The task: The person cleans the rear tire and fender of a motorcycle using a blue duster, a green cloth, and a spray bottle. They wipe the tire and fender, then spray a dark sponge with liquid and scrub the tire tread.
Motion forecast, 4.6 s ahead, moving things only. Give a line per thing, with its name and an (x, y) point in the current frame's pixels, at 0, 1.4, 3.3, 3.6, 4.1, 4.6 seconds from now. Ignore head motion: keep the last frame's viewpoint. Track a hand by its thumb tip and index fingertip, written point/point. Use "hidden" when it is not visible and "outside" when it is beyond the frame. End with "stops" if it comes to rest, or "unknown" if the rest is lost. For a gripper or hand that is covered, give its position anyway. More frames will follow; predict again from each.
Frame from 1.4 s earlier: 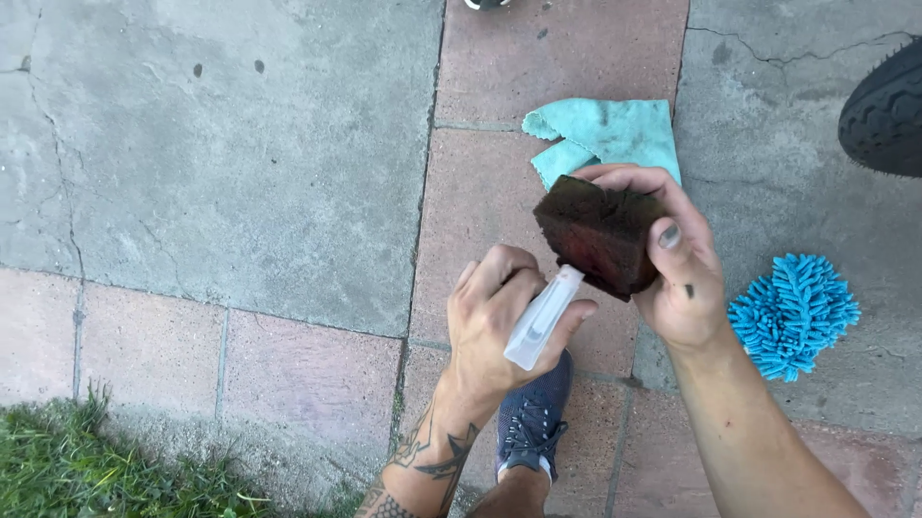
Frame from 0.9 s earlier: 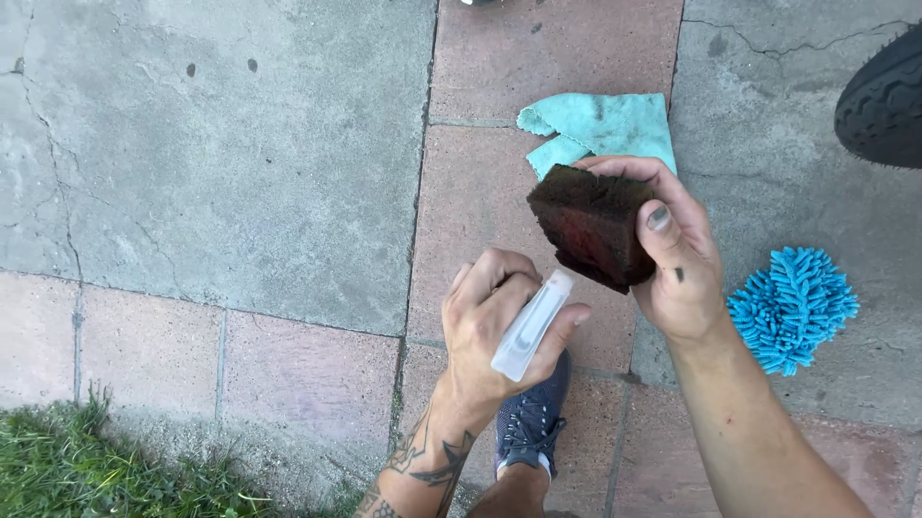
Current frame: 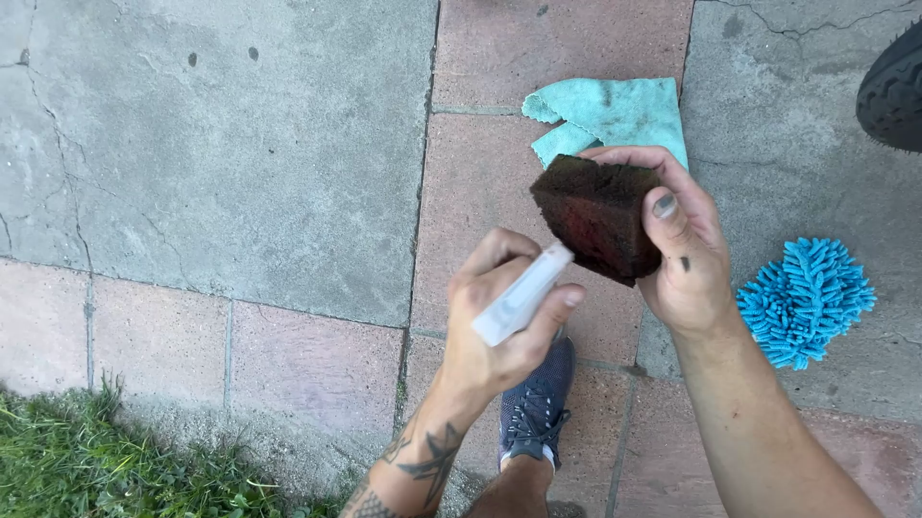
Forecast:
dark sponge: (595, 217) (596, 214) (599, 201) (584, 208) (588, 209) (631, 394)
purple spray bottle with white trigger: (520, 299) (536, 314) (528, 269) (525, 280) (529, 286) (540, 391)
left hand: (570, 294)/(545, 287) (586, 296)/(567, 310) (577, 261)/(553, 277) (576, 270)/(535, 296) (576, 275)/(544, 293) (568, 394)/(586, 387)
right hand: (661, 198)/(604, 165) (663, 179)/(609, 149) (628, 171)/(594, 148) (628, 182)/(592, 155) (630, 184)/(599, 157) (596, 417)/(585, 348)

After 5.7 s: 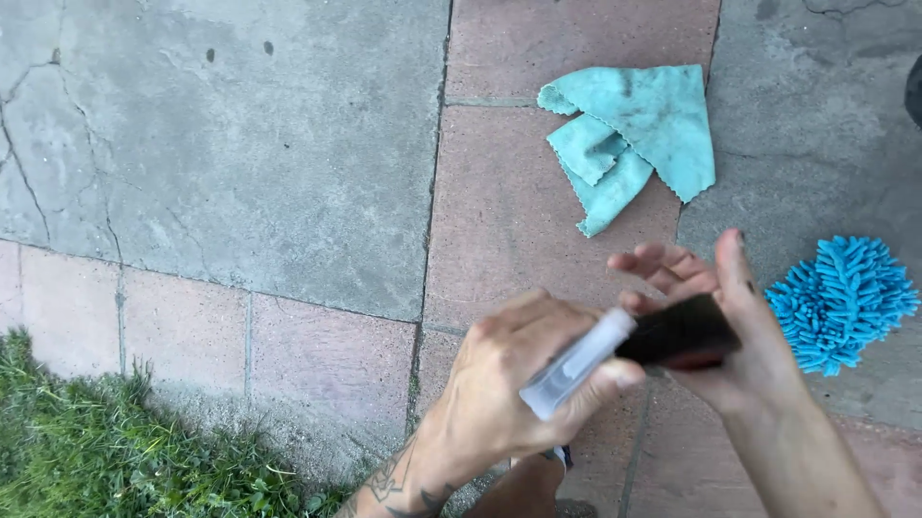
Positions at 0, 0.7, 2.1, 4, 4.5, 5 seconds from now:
dark sponge: (680, 334) (665, 273) (602, 510) hidden hidden (437, 240)
purple spray bottle with white trigger: (576, 366) (590, 335) (506, 458) (614, 296) (628, 306) (642, 317)
left hand: (636, 386)/(613, 334) (635, 327)/(580, 340) outside (639, 309)/(639, 266) unknown
right hand: (733, 232)/(643, 257) (759, 239)/(680, 205) outside/(630, 494) unknown

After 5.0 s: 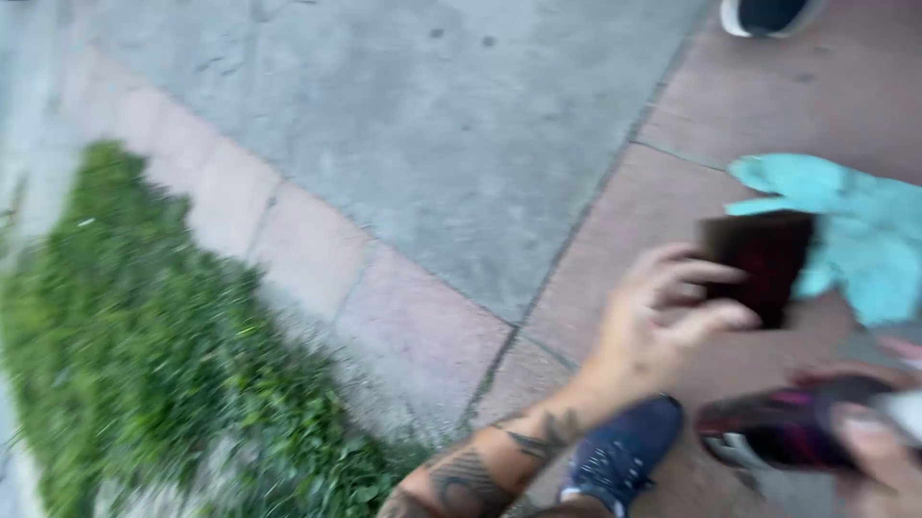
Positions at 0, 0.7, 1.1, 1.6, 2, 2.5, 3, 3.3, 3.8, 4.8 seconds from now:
dark sponge: (755, 268) (708, 283) (720, 283) (739, 277) (718, 281) (665, 281) stops
purple spray bottle with white trigger: (821, 424) (769, 404) (772, 393) (785, 390) (768, 378) (741, 381) (767, 434) (775, 447) (739, 372) (720, 376)
left hand: (742, 317)/(734, 278) (675, 295)/(668, 256) (685, 294)/(681, 239) (697, 288)/(703, 256) (686, 288)/(692, 254) (698, 324)/(716, 295) (766, 392)/(785, 354) (792, 407)/(796, 371) (625, 319)/(643, 319) (627, 329)/(637, 331)
right hand: (843, 411)/(880, 341) (734, 378)/(742, 365) (734, 364)/(742, 358) (739, 358)/(762, 335) (729, 357)/(750, 353) (708, 370)/(707, 355) (717, 434)/(716, 406) (735, 442)/(746, 417) (694, 359)/(703, 337) (666, 374)/(677, 363)

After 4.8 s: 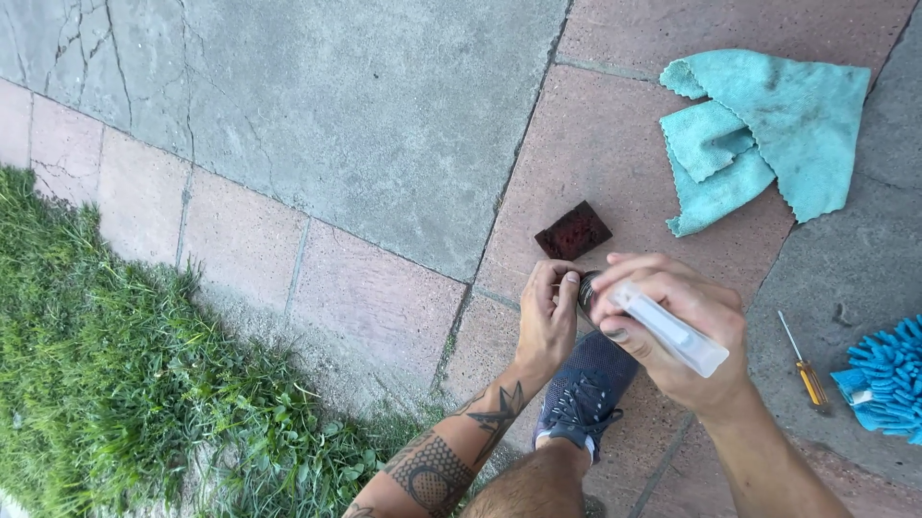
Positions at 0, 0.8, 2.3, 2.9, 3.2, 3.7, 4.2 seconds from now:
purple spray bottle with white trigger: (648, 319) (648, 329) (649, 278) (687, 295) (661, 287) stops
left hand: (568, 273)/(579, 272) (599, 307)/(634, 286) (573, 268)/(585, 284) (580, 299)/(581, 303) (624, 349)/(616, 362) (663, 426)/(647, 413) (664, 418)/(645, 408)
right hand: (593, 328)/(604, 312) (591, 340)/(605, 292) (623, 262)/(627, 252) (705, 264)/(687, 272) (654, 282)/(641, 256) (615, 265)/(617, 267) (611, 274)/(618, 268)

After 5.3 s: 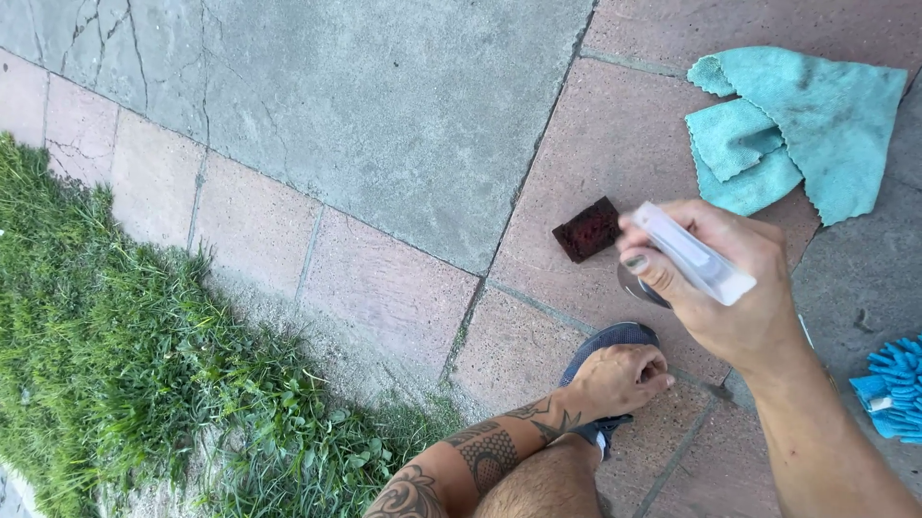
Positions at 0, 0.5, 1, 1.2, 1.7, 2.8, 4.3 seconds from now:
dark sponge: (588, 230) (598, 232) (588, 198) (573, 200) (546, 200) hidden hidden
purple spray bottle with white trigger: (674, 263) (725, 303) (621, 280) (623, 248) (609, 207) (531, 190) (531, 190)
left hand: (671, 379)/(660, 374) (579, 240)/(564, 228) (558, 225)/(535, 207) (545, 227)/(522, 208) (528, 222)/(509, 218) (800, 409)/(813, 379) (823, 456)/(812, 422)
right hand: (628, 255)/(631, 236) (687, 277)/(690, 267) (608, 280)/(615, 276) (601, 246)/(621, 255) (577, 208)/(589, 195) unknown

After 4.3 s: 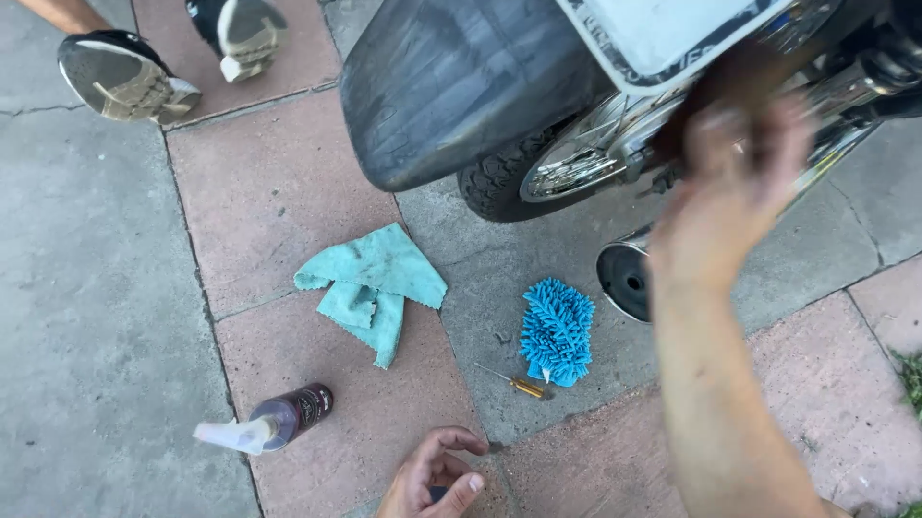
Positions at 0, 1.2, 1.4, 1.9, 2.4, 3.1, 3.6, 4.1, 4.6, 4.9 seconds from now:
dark sponge: (720, 104) (672, 76) (525, 211) (493, 243) (489, 231) (504, 214) (509, 220) (503, 217) (496, 218) (523, 218)
motorcycle rear wheel with black tire: (573, 152) (573, 152) (573, 152) (603, 125) (594, 127) (596, 121) (571, 129) (571, 133) (561, 133) (561, 133)
left hand: (483, 471)/(482, 446) (491, 484)/(482, 451) (489, 450)/(474, 409) (522, 150)/(517, 94) (552, 105)/(526, 53) (563, 106)/(529, 46) (516, 144)/(477, 105) (521, 129)/(496, 81) (502, 142)/(483, 113) (502, 140)/(482, 90)
right hand: (691, 125)/(732, 98) (644, 93)/(680, 65) (523, 214)/(548, 181) (490, 256)/(507, 221) (489, 245)/(501, 220) (505, 236)/(515, 207) (505, 236)/(517, 207) (506, 229)/(519, 201) (501, 235)/(514, 205) (520, 232)/(530, 209)

